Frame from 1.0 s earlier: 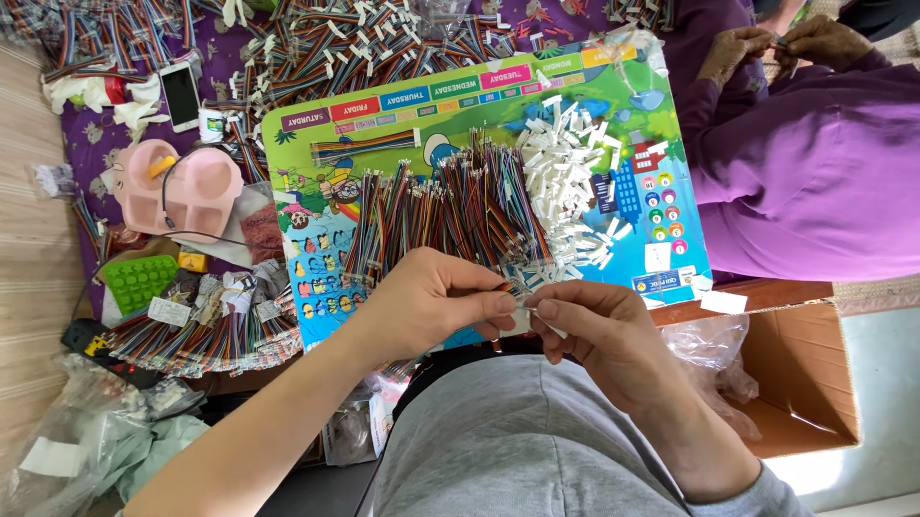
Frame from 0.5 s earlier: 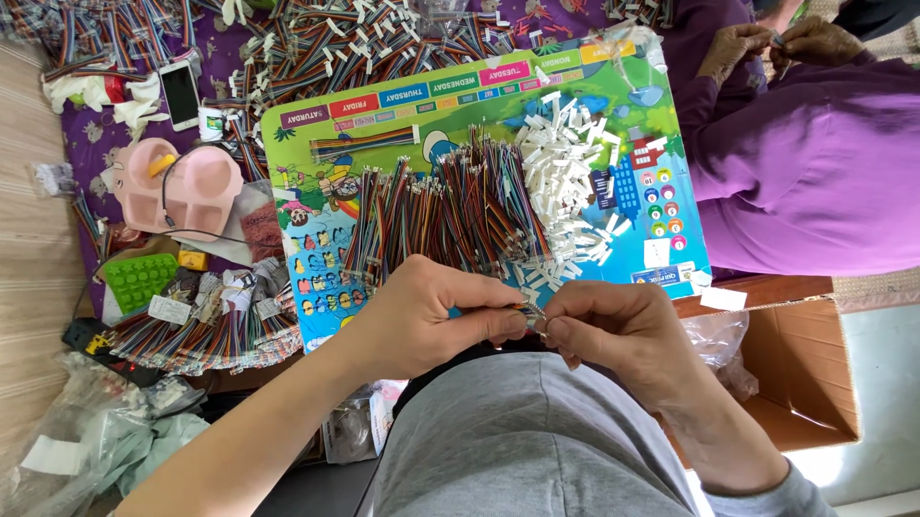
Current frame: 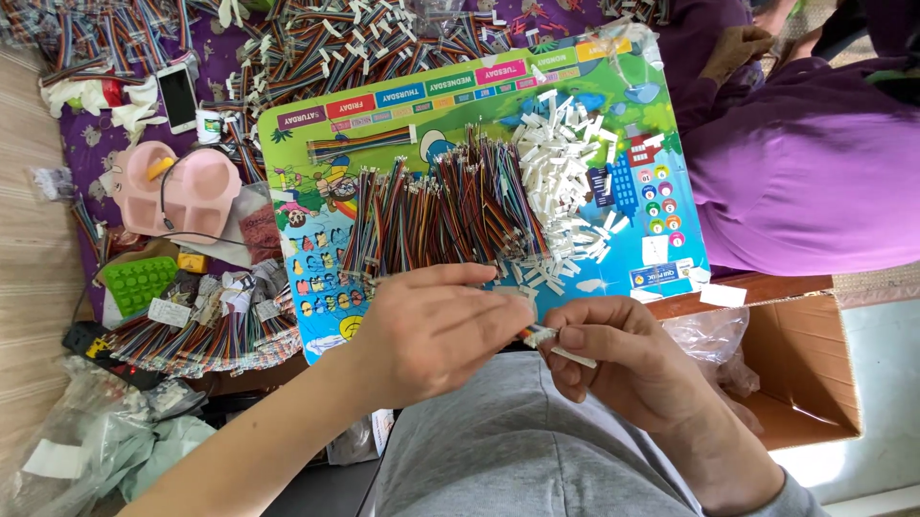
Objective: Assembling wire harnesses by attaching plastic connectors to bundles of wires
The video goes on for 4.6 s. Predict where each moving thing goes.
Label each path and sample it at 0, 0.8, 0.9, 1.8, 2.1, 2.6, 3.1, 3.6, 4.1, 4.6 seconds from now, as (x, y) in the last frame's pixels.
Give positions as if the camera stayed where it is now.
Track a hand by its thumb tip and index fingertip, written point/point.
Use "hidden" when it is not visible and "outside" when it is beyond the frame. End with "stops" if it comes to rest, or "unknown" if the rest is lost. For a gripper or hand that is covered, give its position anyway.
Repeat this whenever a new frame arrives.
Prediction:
multicolored wire bundle: (523, 333) (422, 270) (422, 270) (419, 266) (420, 267) (421, 267) (408, 264) (398, 260) (443, 360) (457, 362)
white plastic connector: (572, 356) (579, 366) (579, 368) (582, 364) (583, 364) (585, 365) (584, 368) (584, 362) (562, 330) (554, 304)
left hand: (515, 335)/(531, 313) (534, 363)/(541, 338) (534, 365)/(542, 337) (534, 360)/(538, 327) (533, 358)/(540, 329) (533, 362)/(545, 328) (525, 355)/(542, 323) (508, 344)/(536, 322) (527, 333)/(529, 352) (534, 326)/(547, 333)
right hand: (566, 335)/(550, 335) (567, 348)/(549, 344) (568, 351)/(550, 346) (563, 341)/(556, 351) (563, 342)/(556, 350) (568, 340)/(561, 339) (570, 341)/(563, 340) (565, 330)/(566, 340) (573, 333)/(549, 303) (562, 311)/(547, 276)

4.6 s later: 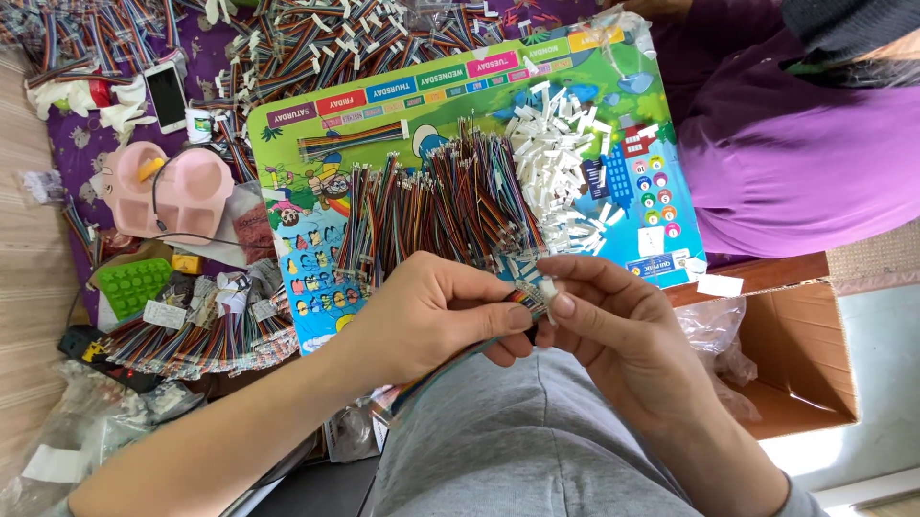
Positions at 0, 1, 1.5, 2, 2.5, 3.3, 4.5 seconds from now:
multicolored wire bundle: (453, 356) (430, 351) (421, 338) (419, 340) (417, 341) (422, 336) (483, 289)
white plastic connector: (549, 296) (541, 331) (531, 321) (529, 335) (527, 329) (523, 319) (527, 286)
left hand: (529, 318)/(543, 325) (517, 356)/(499, 376) (506, 339)/(493, 354) (504, 347)/(486, 360) (503, 343)/(488, 358) (507, 328)/(493, 345) (506, 295)/(502, 314)
right hand: (557, 303)/(542, 267) (552, 332)/(531, 308) (540, 327)/(525, 304) (540, 335)/(524, 319) (538, 329)/(524, 315) (526, 324)/(523, 315) (526, 287)/(523, 281)

